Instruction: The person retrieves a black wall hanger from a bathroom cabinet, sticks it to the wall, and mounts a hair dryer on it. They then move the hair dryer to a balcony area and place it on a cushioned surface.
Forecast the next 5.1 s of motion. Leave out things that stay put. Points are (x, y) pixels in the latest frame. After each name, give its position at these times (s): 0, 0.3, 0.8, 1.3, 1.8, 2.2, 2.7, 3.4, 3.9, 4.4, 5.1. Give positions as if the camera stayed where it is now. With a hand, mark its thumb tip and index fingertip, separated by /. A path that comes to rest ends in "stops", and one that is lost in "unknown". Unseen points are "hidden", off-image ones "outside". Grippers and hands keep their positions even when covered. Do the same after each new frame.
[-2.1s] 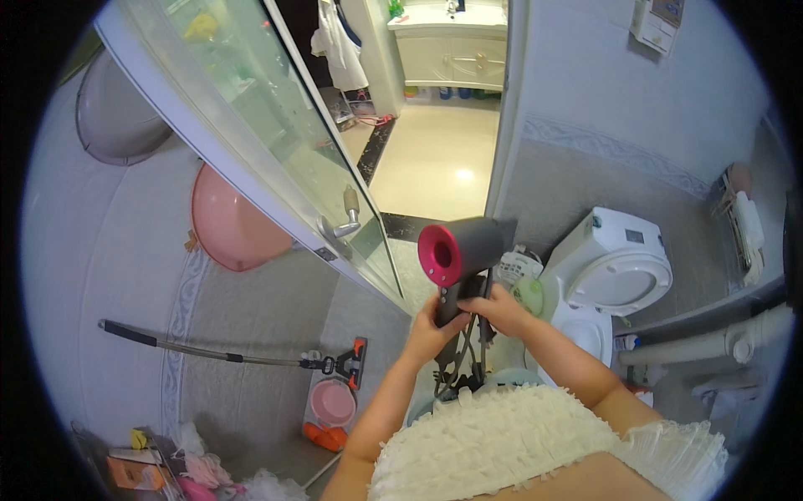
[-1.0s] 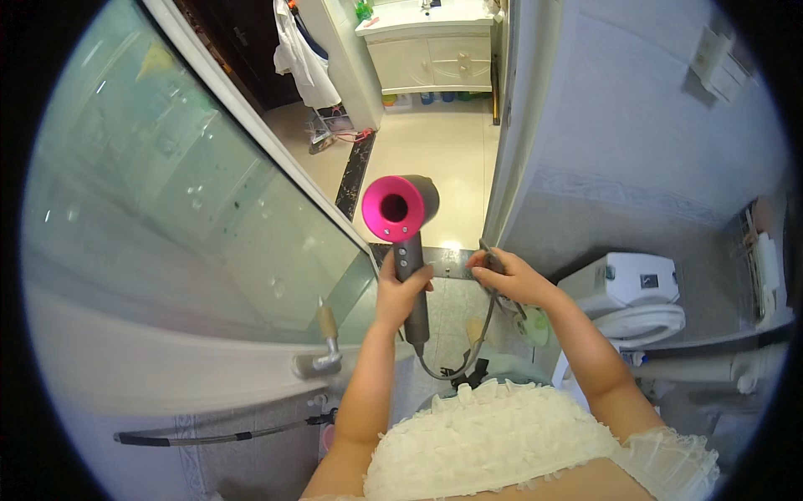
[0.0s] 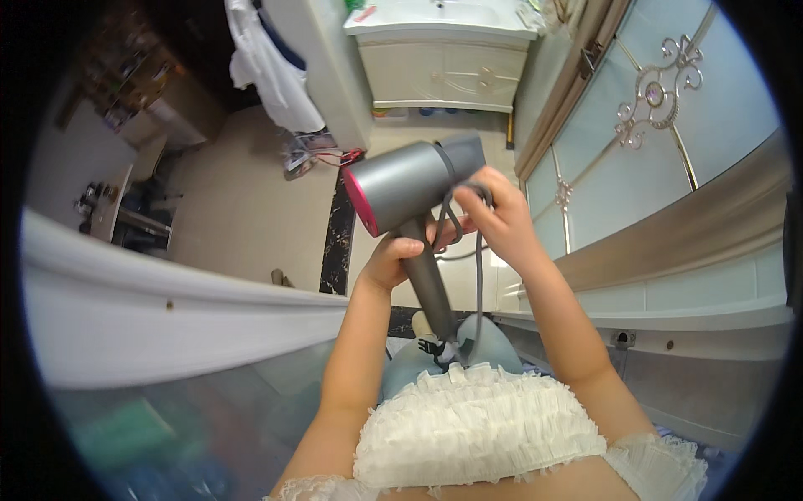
gray and pink hair dryer: (404, 198) (397, 98) outside (332, 38) (404, 46) (422, 57) (415, 67) (412, 75) (419, 84) (430, 92) (425, 89)
cream drawer with toiletries and hand mirror: (484, 68) (484, 68) (484, 68) (484, 68) (484, 68) (487, 82) (490, 101) (489, 95) (487, 90) (490, 96) (494, 104)
left hand: (418, 245)/(429, 237) (438, 129)/(433, 118) outside (353, 38)/(349, 31) (420, 52)/(418, 52) (437, 61)/(432, 62) (430, 69)/(424, 74) (426, 79)/(421, 82) (434, 86)/(429, 91) (444, 92)/(441, 95) (438, 89)/(436, 93)
right hand: (453, 198)/(459, 200) (428, 81)/(438, 83) (430, 122)/(419, 148) (418, 71)/(417, 71) (445, 57)/(445, 46) (484, 82)/(486, 89) (489, 108)/(490, 112) (487, 104)/(487, 105) (487, 94)/(487, 99) (478, 98)/(478, 98) (488, 110)/(487, 118)

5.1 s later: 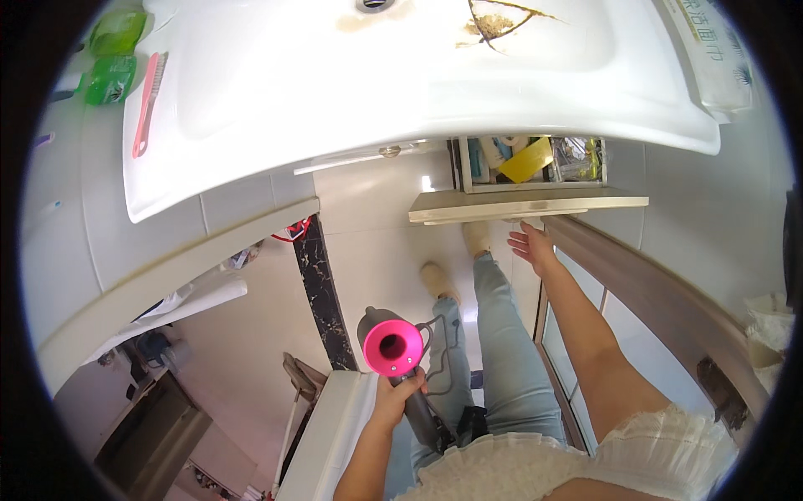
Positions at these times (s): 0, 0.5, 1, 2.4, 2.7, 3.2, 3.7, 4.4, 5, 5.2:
gray and pink hair dryer: (393, 349) (384, 354) (384, 357) (394, 363) (381, 365) (376, 380) (294, 431) (317, 401) (327, 392) (328, 385)
cream drawer with toiletries and hand mirror: (529, 178) (527, 132) (527, 124) (529, 152) (535, 191) stops
cream drawer with plastic bags: (508, 218) (503, 184) (503, 184) hidden hidden hidden hidden hidden hidden hidden
left hand: (422, 377)/(419, 369) (411, 379)/(406, 370) (412, 382)/(410, 377) (420, 388)/(418, 384) (411, 393)/(403, 379) (415, 408)/(406, 389) (331, 468)/(326, 441) (359, 424)/(353, 398) (367, 413)/(359, 392) (363, 413)/(359, 391)
right hand: (519, 222)/(515, 225) (528, 150)/(524, 151) (497, 238)/(494, 236) (530, 180)/(525, 178) (532, 238)/(525, 235) (445, 342)/(447, 351) (405, 308)/(403, 326) (383, 415)/(378, 404) (528, 243)/(530, 228) (557, 189)/(559, 169)

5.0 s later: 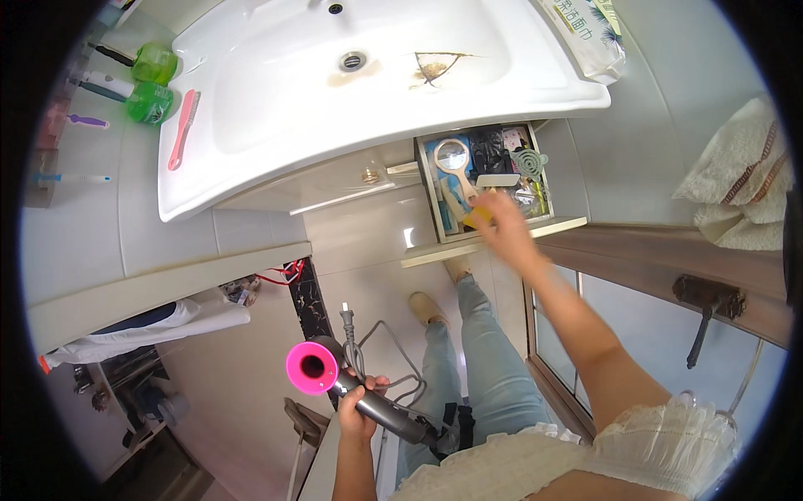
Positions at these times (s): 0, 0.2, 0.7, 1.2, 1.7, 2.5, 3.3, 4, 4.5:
gray and pink hair dryer: (324, 371) (324, 363) (311, 379) (295, 417) (249, 387) (301, 434) (297, 487) (264, 482) (274, 474)
black two-pronged wall hanger: (498, 180) (492, 180) (494, 195) (551, 228) (317, 23) (163, 150) hidden hidden hidden
left hand: (361, 389)/(353, 373) (358, 388)/(353, 371) (353, 399)/(347, 385) (345, 414)/(331, 400) (300, 375)/(288, 360) (358, 403)/(317, 392) (353, 477)/(320, 463) (305, 458)/(294, 453) (308, 444)/(287, 442)
right hand: (476, 219)/(476, 207) (498, 181)/(496, 165) (498, 192)/(494, 185) (600, 138)/(495, 216) outside (136, 148)/(152, 199) unknown

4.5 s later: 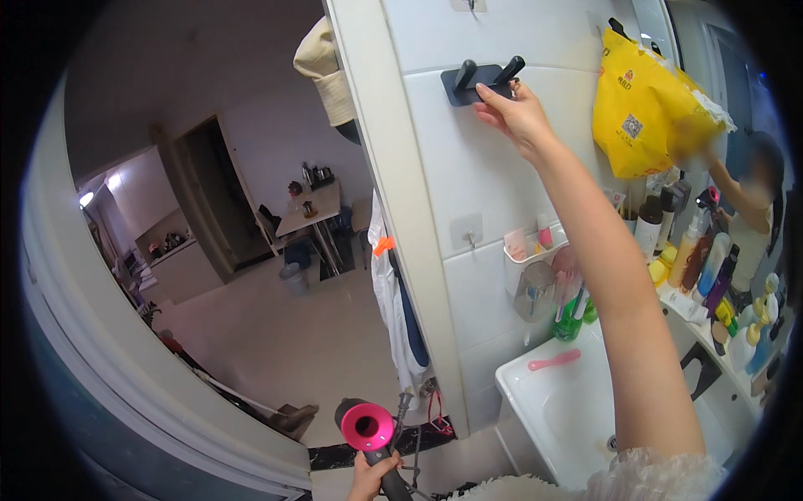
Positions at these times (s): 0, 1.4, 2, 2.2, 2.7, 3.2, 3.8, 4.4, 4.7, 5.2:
gray and pink hair dryer: (366, 428) (364, 411) stops
black two-pronged wall hanger: (481, 83) (475, 71) (475, 64) (476, 59) (480, 69) (481, 71) (479, 68) (474, 70) stops
left hand: (396, 457)/(389, 442) (389, 443)/(385, 428) (392, 446)/(388, 433) (391, 448)/(386, 432) (388, 447)/(386, 435) (386, 446)/(382, 430) stops
right hand: (480, 88)/(490, 85) (483, 66)/(472, 52) (483, 51)/(495, 16) (486, 54)/(492, 27) (485, 85)/(474, 60) (467, 83)/(473, 63) (464, 73)/(471, 64) (463, 86)/(466, 70) (457, 83)/(468, 66) (469, 67)/(468, 64)

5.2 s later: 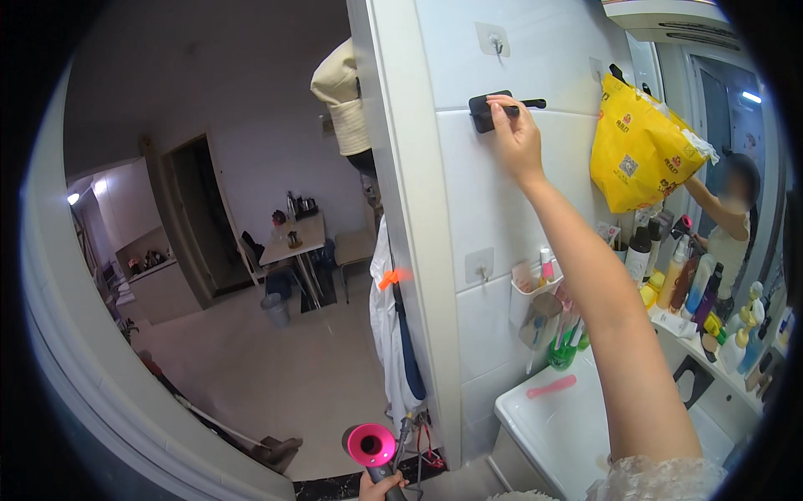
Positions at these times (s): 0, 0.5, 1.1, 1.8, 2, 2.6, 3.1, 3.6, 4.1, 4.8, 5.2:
gray and pink hair dryer: (371, 447) (370, 446) (370, 446) (371, 448) (369, 448) (297, 405) (270, 399) (264, 423) (342, 356) (326, 359) (324, 346)
black two-pronged wall hanger: (494, 110) (515, 108) (503, 87) (490, 105) (488, 106) (459, 162) (382, 300) (387, 330) (405, 314) (394, 353) (404, 336)
left hand: (397, 477)/(389, 461) (395, 475)/(387, 461) (394, 476)/(385, 460) (397, 477)/(386, 461) (396, 478)/(386, 463) (343, 462)/(342, 426) (305, 475)/(315, 441) (306, 493)/(324, 484) (389, 402)/(371, 375) (375, 396)/(363, 378) (383, 404)/(359, 375)
right hand: (496, 107)/(493, 104) (509, 137)/(489, 104) (526, 122)/(515, 99) (514, 105)/(509, 94) (511, 106)/(508, 94) (493, 168)/(489, 155) (420, 300)/(411, 287) (402, 334)/(400, 319) (410, 341)/(408, 323) (413, 360)/(409, 324) (421, 342)/(416, 322)

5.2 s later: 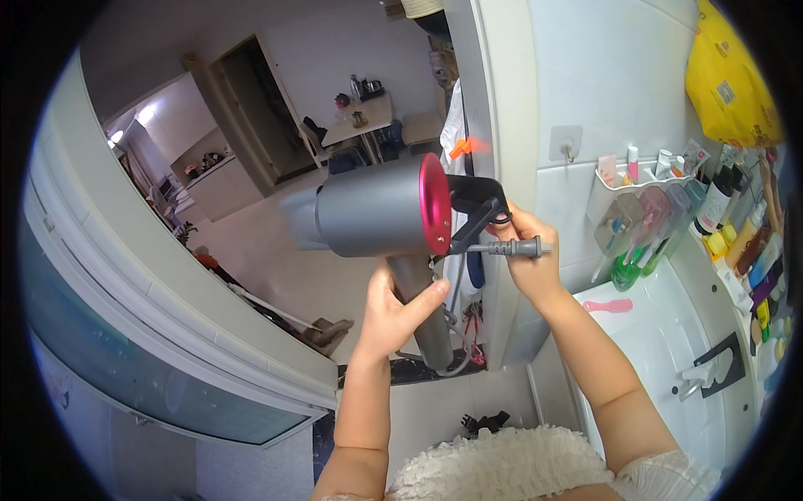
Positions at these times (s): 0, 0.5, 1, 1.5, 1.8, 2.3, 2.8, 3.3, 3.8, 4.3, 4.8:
gray and pink hair dryer: (383, 210) (383, 232) (398, 240) (417, 236) (406, 232) (416, 234) (392, 230) (377, 264) (461, 364) (474, 349) (432, 327)
black two-pronged wall hanger: (477, 207) (484, 209) (455, 255) (467, 245) (470, 239) (482, 246) (482, 235) (489, 226) (478, 241) (473, 291) (501, 255)
left hand: (444, 284)/(421, 247) (446, 268)/(408, 241) (455, 269)/(429, 249) (446, 285)/(417, 257) (435, 279)/(405, 253) (419, 270)/(370, 218) (428, 261)/(410, 241) (426, 279)/(421, 264) (477, 405)/(504, 374) (480, 425)/(486, 409) (461, 406)/(456, 392)
right hand: (496, 216)/(493, 192) (510, 222)/(511, 192) (469, 252)/(470, 226) (476, 248)/(470, 233) (485, 246)/(481, 231) (485, 255)/(483, 234) (502, 250)/(499, 230) (508, 248)/(510, 228) (503, 255)/(492, 240) (496, 291)/(474, 296) (519, 267)/(505, 259)

